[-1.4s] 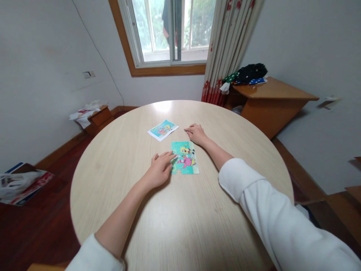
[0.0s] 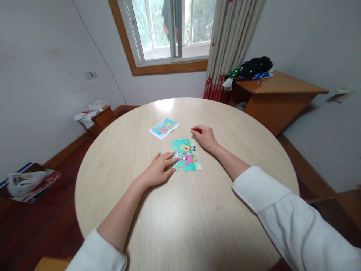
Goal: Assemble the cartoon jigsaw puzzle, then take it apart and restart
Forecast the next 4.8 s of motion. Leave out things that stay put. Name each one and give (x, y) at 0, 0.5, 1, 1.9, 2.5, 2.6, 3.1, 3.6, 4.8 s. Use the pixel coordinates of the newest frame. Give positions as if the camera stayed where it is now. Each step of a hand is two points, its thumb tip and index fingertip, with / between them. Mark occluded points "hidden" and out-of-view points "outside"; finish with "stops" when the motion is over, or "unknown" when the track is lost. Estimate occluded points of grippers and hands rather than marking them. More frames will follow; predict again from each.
single jigsaw piece: (191, 132) (183, 160) (183, 162) hidden hidden hidden hidden hidden hidden
right hand: (191, 132)/(190, 132) (184, 161)/(183, 163) (184, 161)/(184, 163) (183, 166)/(184, 169) (182, 165)/(184, 168) (182, 165)/(184, 168) (183, 165)/(184, 169) (183, 166)/(184, 170) (190, 156)/(187, 152)

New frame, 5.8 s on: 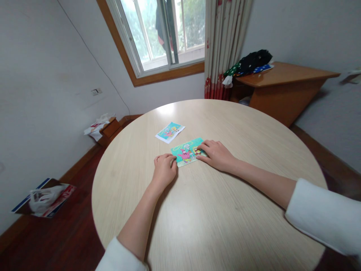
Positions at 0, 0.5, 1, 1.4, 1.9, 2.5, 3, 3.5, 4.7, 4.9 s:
cartoon reference picture sheet: (170, 132) (170, 132) (171, 132) (175, 135) (179, 135) stops
left hand: (175, 161)/(179, 160) (173, 159)/(176, 158) (166, 142)/(165, 138) (164, 141)/(168, 144) (171, 144)/(172, 144) (173, 165)/(155, 157) (187, 177)/(168, 167) (159, 149)/(165, 152) (162, 144)/(169, 148) (163, 144)/(170, 148)
right hand: (197, 156)/(198, 151) (200, 147)/(197, 146) (200, 131)/(195, 130) (205, 129)/(198, 129) (212, 132)/(204, 133) (218, 143)/(224, 124) (210, 162)/(215, 147) (214, 131)/(208, 139) (199, 139)/(197, 140) (197, 142)/(194, 143)

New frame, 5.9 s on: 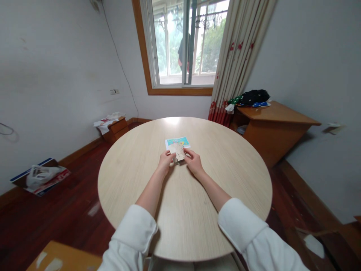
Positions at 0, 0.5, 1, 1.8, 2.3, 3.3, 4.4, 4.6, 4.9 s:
cartoon jigsaw puzzle: (177, 152) (175, 149) (171, 150) (166, 150) (165, 152) (164, 154) (166, 157) (166, 158) (170, 160)
left hand: (177, 154)/(175, 151) (171, 150)/(173, 149) (168, 149)/(171, 145) (158, 146)/(167, 143) (159, 146)/(165, 144) (162, 148)/(165, 146) (165, 145)/(166, 149) (163, 144)/(163, 150) (172, 149)/(166, 148)
right hand: (184, 157)/(182, 149) (187, 152)/(186, 145) (190, 150)/(186, 149) (180, 162)/(177, 158) (176, 165)/(176, 161) (176, 164)/(174, 161) (179, 159)/(179, 161) (182, 157)/(178, 158) (180, 160)/(177, 152)

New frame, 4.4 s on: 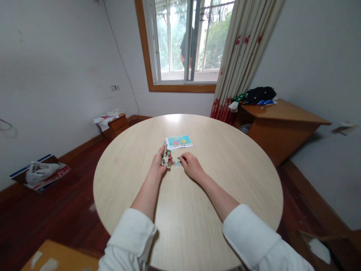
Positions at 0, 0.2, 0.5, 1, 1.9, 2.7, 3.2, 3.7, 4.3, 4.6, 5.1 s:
cartoon jigsaw puzzle: (166, 157) (166, 157) (170, 160) (173, 161) (177, 161) (177, 163) (175, 162) (177, 165) (180, 165) (180, 164) (176, 164)
left hand: (166, 144)/(167, 148) (163, 142)/(163, 149) (173, 147)/(167, 146) (174, 150)/(172, 150) (176, 155)/(175, 153) (174, 151)/(172, 153) (166, 147)/(166, 146) (170, 157)/(172, 152) (171, 164)/(177, 159) (170, 159)/(175, 155) (169, 153)/(171, 150)
right hand: (180, 158)/(179, 161) (183, 157)/(179, 157) (181, 159)/(177, 151) (179, 163)/(176, 160) (182, 161)/(177, 150) (181, 158)/(177, 155) (175, 162)/(175, 149) (180, 163)/(178, 162) (188, 154)/(182, 142) (186, 158)/(183, 141) (175, 167)/(173, 163)

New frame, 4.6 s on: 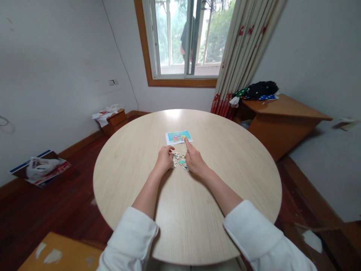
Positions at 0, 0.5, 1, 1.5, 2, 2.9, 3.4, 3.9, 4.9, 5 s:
left hand: (170, 154)/(175, 151) (169, 148)/(171, 145) (180, 175)/(176, 152) (176, 156)/(175, 155) (175, 148)/(177, 150) (167, 153)/(167, 155) (174, 149)/(171, 146) (170, 143)/(174, 143) (154, 141)/(161, 141) (155, 141)/(162, 141)
right hand: (186, 153)/(183, 136) (175, 162)/(173, 159) (185, 150)/(179, 145) (181, 156)/(182, 152) (182, 151)/(178, 149) (184, 154)/(187, 145) (179, 151)/(177, 146) (184, 144)/(178, 141) (171, 158)/(174, 155) (173, 155)/(175, 153)

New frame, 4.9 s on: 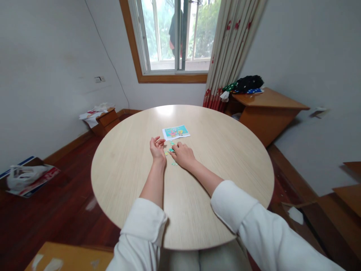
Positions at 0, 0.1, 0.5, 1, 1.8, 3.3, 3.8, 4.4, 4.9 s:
cartoon jigsaw puzzle: (172, 151) (172, 151) (179, 154) (180, 153) (179, 154) (180, 157) stops
left hand: (152, 138)/(159, 137) (153, 137)/(160, 137) (154, 136)/(164, 132) (159, 138)/(171, 136) (164, 139)/(173, 135) (168, 138)/(167, 138) (170, 142)/(166, 133) (170, 135)/(169, 136) (163, 132)/(170, 136)
right hand: (170, 152)/(173, 150) (172, 150)/(173, 148) (172, 136)/(174, 140) (167, 130)/(169, 133) (173, 141)/(166, 140) (198, 141)/(194, 140) (183, 148)/(181, 142) (185, 146)/(183, 141) (186, 146)/(184, 141)

